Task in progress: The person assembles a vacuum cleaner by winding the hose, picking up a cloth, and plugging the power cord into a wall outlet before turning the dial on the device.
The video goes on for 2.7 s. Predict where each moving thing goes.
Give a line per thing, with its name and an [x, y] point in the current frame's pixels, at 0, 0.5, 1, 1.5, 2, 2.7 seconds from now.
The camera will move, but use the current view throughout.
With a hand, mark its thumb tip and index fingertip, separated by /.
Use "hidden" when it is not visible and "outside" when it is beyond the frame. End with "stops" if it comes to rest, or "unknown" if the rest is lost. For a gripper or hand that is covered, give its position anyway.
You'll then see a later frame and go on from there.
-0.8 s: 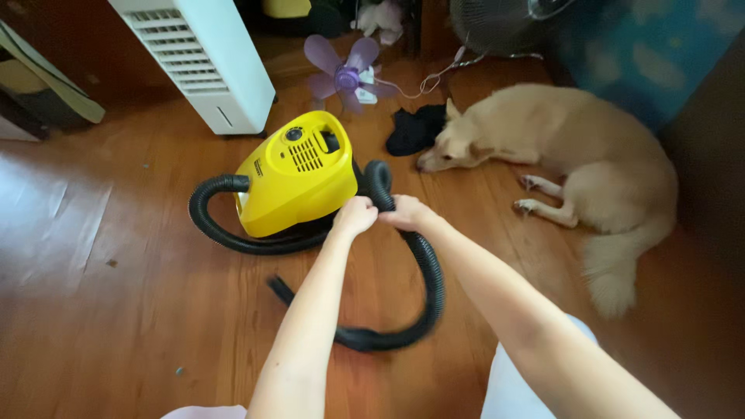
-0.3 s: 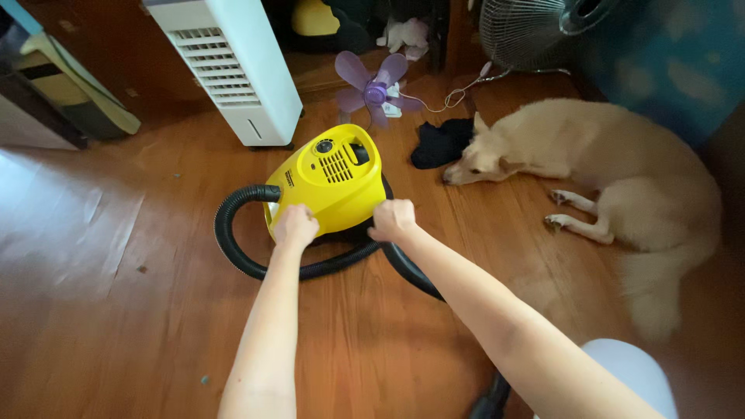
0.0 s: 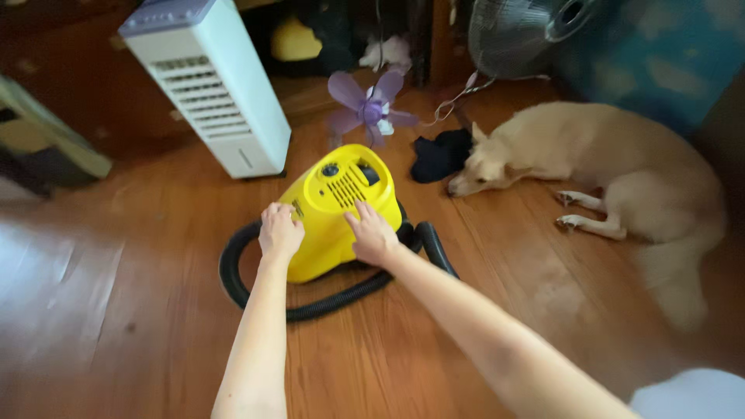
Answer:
yellow vacuum cleaner: [335, 212] [303, 227] [290, 238] [296, 244] [303, 247] [308, 239]
left hand: [297, 223]/[293, 211] [285, 211]/[278, 209] [278, 220]/[272, 214] [284, 228]/[271, 229] [322, 266]/[316, 264] [324, 235]/[290, 224]
right hand: [356, 244]/[346, 217] [342, 252]/[345, 218] [352, 260]/[342, 225] [363, 249]/[350, 216] [363, 242]/[365, 221] [352, 252]/[376, 247]

